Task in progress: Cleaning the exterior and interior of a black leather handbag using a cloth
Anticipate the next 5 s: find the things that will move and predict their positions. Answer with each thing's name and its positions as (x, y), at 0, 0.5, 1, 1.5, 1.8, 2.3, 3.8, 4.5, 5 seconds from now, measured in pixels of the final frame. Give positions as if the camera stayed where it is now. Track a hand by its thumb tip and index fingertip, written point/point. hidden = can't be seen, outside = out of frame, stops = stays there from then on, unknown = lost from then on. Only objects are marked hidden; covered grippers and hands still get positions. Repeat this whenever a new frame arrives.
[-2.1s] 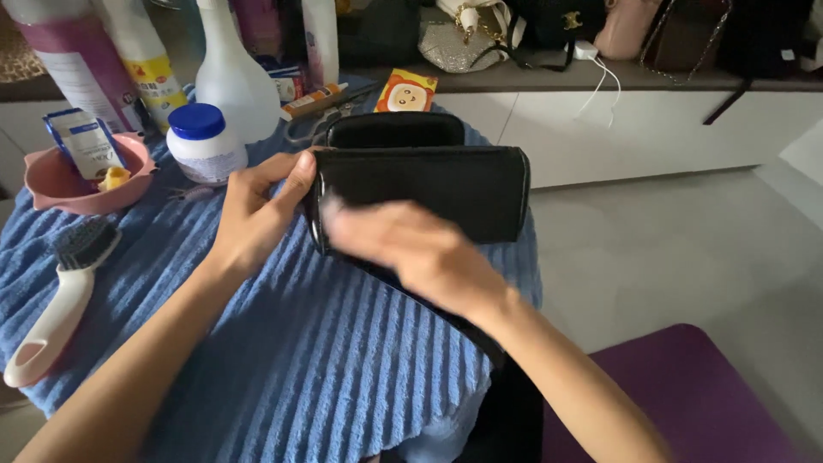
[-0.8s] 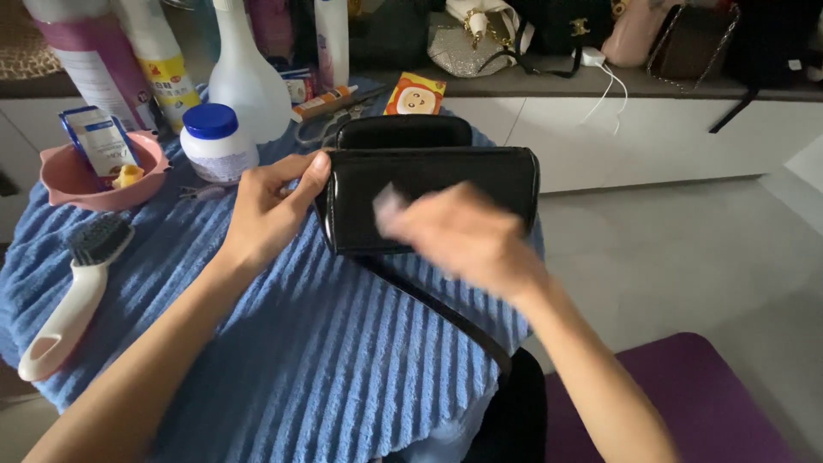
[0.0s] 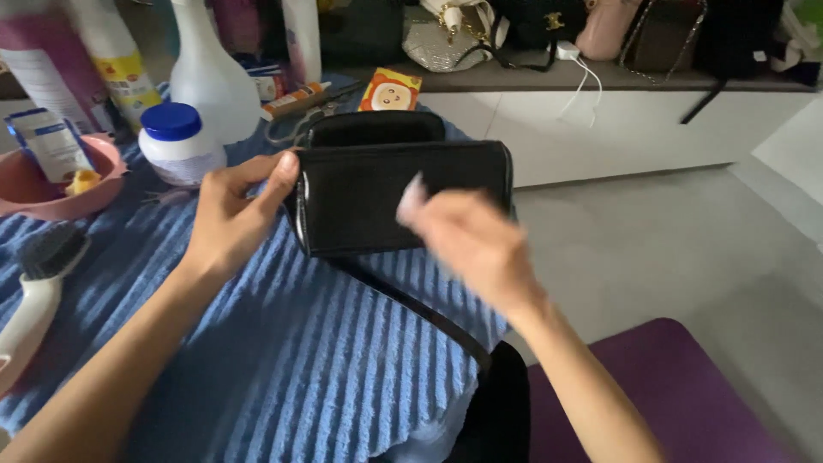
black leather handbag: (401, 190) (399, 191) (402, 191) (416, 212) (452, 128) hidden (321, 155) (324, 159) (336, 156)
gray and pink cleaning cloth: (413, 201) (506, 192) (517, 236) (512, 268) (580, 214) hidden (333, 63) (418, 73) (429, 84)
left hand: (304, 158)/(316, 163) (305, 156)/(318, 167) (306, 159)/(316, 156) (351, 304)/(308, 149) (338, 242)/(288, 22) unknown
right hand: (412, 224)/(408, 224) (513, 174)/(507, 165) (533, 205)/(540, 196) (525, 219)/(541, 183) (609, 98)/(608, 75) unknown

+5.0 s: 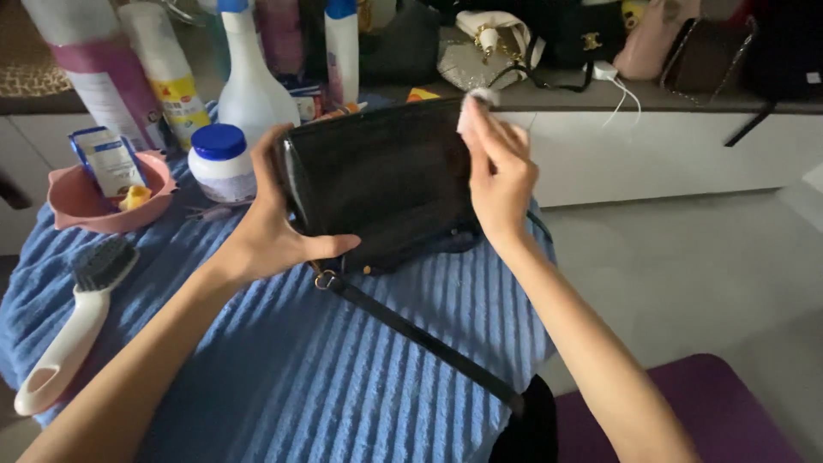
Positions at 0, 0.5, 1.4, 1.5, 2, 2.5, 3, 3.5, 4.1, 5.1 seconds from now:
gray and pink cleaning cloth: (476, 109) (468, 128) (424, 171) (430, 179) (567, 198) (568, 135) (352, 81) (529, 75) (484, 184) (481, 194)
left hand: (351, 242)/(291, 127) (351, 245)/(299, 131) (354, 246)/(301, 126) (353, 246)/(301, 126) (348, 248)/(297, 126) (351, 251)/(300, 131) (352, 251)/(300, 129) (347, 254)/(299, 134) (354, 253)/(305, 134) (354, 256)/(307, 132)
right hand: (466, 145)/(455, 119) (458, 168)/(450, 163) (370, 126)/(371, 121) (394, 110)/(391, 109) (618, 102)/(595, 147) (572, 130)/(590, 95) (381, 146)/(364, 109) (547, 131)/(515, 83) (409, 133)/(404, 111) (412, 129)/(410, 113)

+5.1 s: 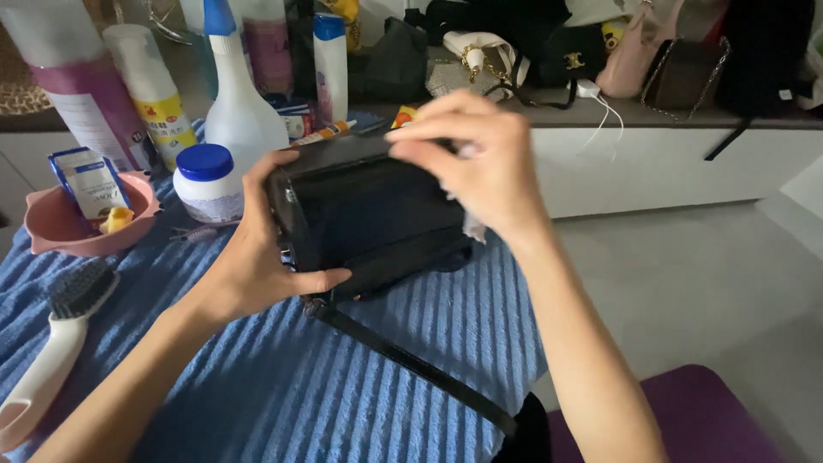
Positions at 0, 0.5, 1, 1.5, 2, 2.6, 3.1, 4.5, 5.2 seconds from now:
gray and pink cleaning cloth: (469, 216) (429, 168) (566, 210) (483, 165) (476, 235) (463, 217) (298, 181) (392, 220) (453, 216)
left hand: (343, 278)/(295, 155) (341, 278)/(293, 156) (331, 268)/(283, 155) (326, 266)/(283, 154) (324, 261)/(285, 156) (324, 260)/(288, 157) (320, 259)/(280, 155) (318, 222)/(287, 150) (319, 234)/(289, 151)
right hand: (400, 152)/(398, 137) (405, 129)/(399, 145) (622, 134)/(597, 168) (517, 89)/(527, 101) (482, 232)/(476, 223) (471, 205)/(464, 197) (315, 193)/(306, 182) (395, 239)/(366, 245) (466, 217)/(449, 211)

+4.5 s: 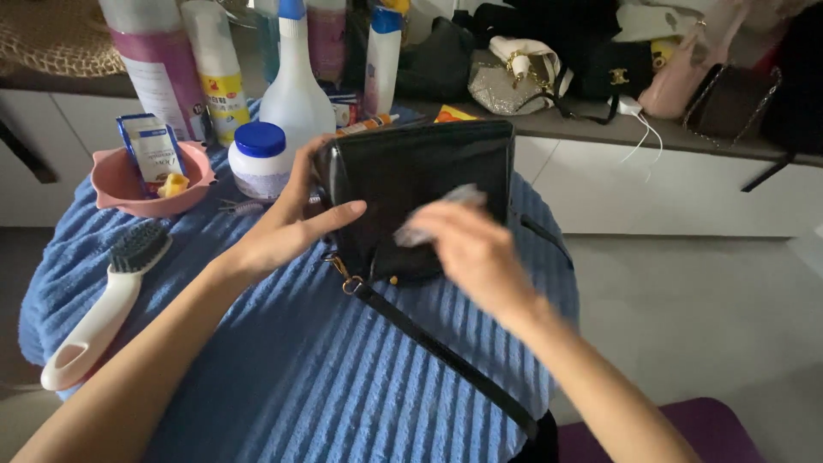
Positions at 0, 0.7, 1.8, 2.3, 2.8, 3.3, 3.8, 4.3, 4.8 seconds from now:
gray and pink cleaning cloth: (437, 216) (494, 220) (460, 220) (393, 236) (364, 218) (450, 186) (496, 200) (508, 245) (504, 193)
left hand: (371, 210)/(347, 138) (370, 221)/(348, 139) (370, 220)/(350, 142) (371, 255)/(349, 149) (367, 257)/(340, 145) (374, 253)/(353, 149) (369, 251)/(351, 146) (373, 257)/(363, 151) (373, 252)/(359, 150)
right hand: (437, 235)/(409, 238) (506, 222)/(491, 214) (455, 191)/(453, 178) (410, 176)/(403, 162) (375, 182)/(363, 155) (463, 133)/(456, 131) (507, 156)/(508, 153) (524, 229)/(508, 227) (515, 196)/(504, 192)

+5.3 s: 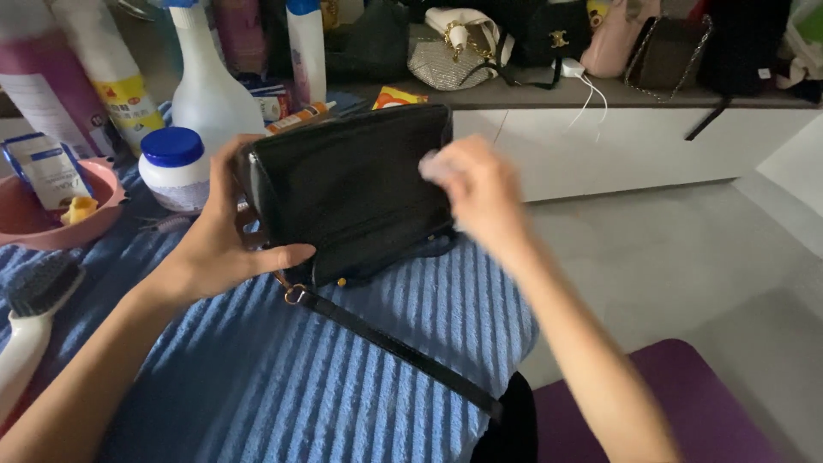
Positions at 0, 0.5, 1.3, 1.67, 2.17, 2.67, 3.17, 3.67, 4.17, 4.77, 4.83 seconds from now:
black leather handbag: (350, 193) (348, 190) (344, 193) (384, 155) (596, 68) outside (387, 196) (394, 231) (369, 301) (357, 287) (358, 288)
gray and pink cleaning cloth: (435, 168) (396, 230) (481, 202) (508, 212) (492, 230) (469, 255) (436, 291) (429, 310) (451, 396) (322, 439) (307, 438)
left hand: (301, 251)/(268, 143) (303, 250)/(264, 143) (298, 252)/(257, 141) (333, 216)/(275, 90) outside outside (279, 203)/(288, 96) (351, 257)/(341, 154) (327, 384)/(329, 335) (321, 459)/(320, 329) (314, 445)/(319, 329)
right hand: (448, 167)/(434, 166) (431, 251)/(394, 235) (479, 171)/(478, 158) (509, 167)/(511, 175) unknown

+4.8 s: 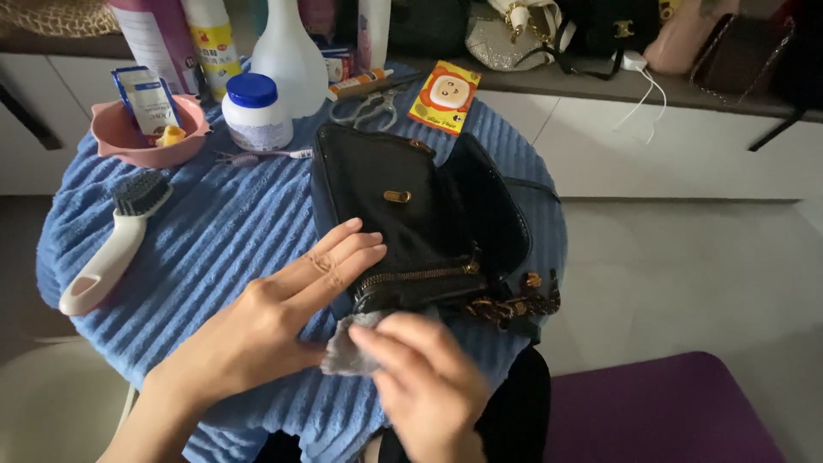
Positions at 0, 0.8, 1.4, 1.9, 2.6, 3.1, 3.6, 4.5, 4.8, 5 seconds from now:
gray and pink cleaning cloth: (352, 345) (412, 128) (582, 213) (660, 286) (659, 319) (653, 322) (641, 331) (430, 340) (359, 355) (405, 351)
left hand: (357, 352)/(376, 249) (304, 192)/(316, 184) (338, 156)/(325, 162) (267, 191)/(257, 214) (256, 140)/(285, 196) (290, 160)/(315, 140) (304, 176)/(326, 166) (373, 330)/(393, 243) (343, 292)/(391, 241) (346, 296)/(394, 242)
right hand: (406, 348)/(369, 329) (430, 69)/(414, 52) (636, 170)/(655, 158) (755, 249)/(776, 227) (748, 293)/(759, 270) (707, 303)/(739, 276) (728, 298)/(729, 290) (455, 316)/(443, 303) (392, 346)/(349, 337) (429, 341)/(411, 330)

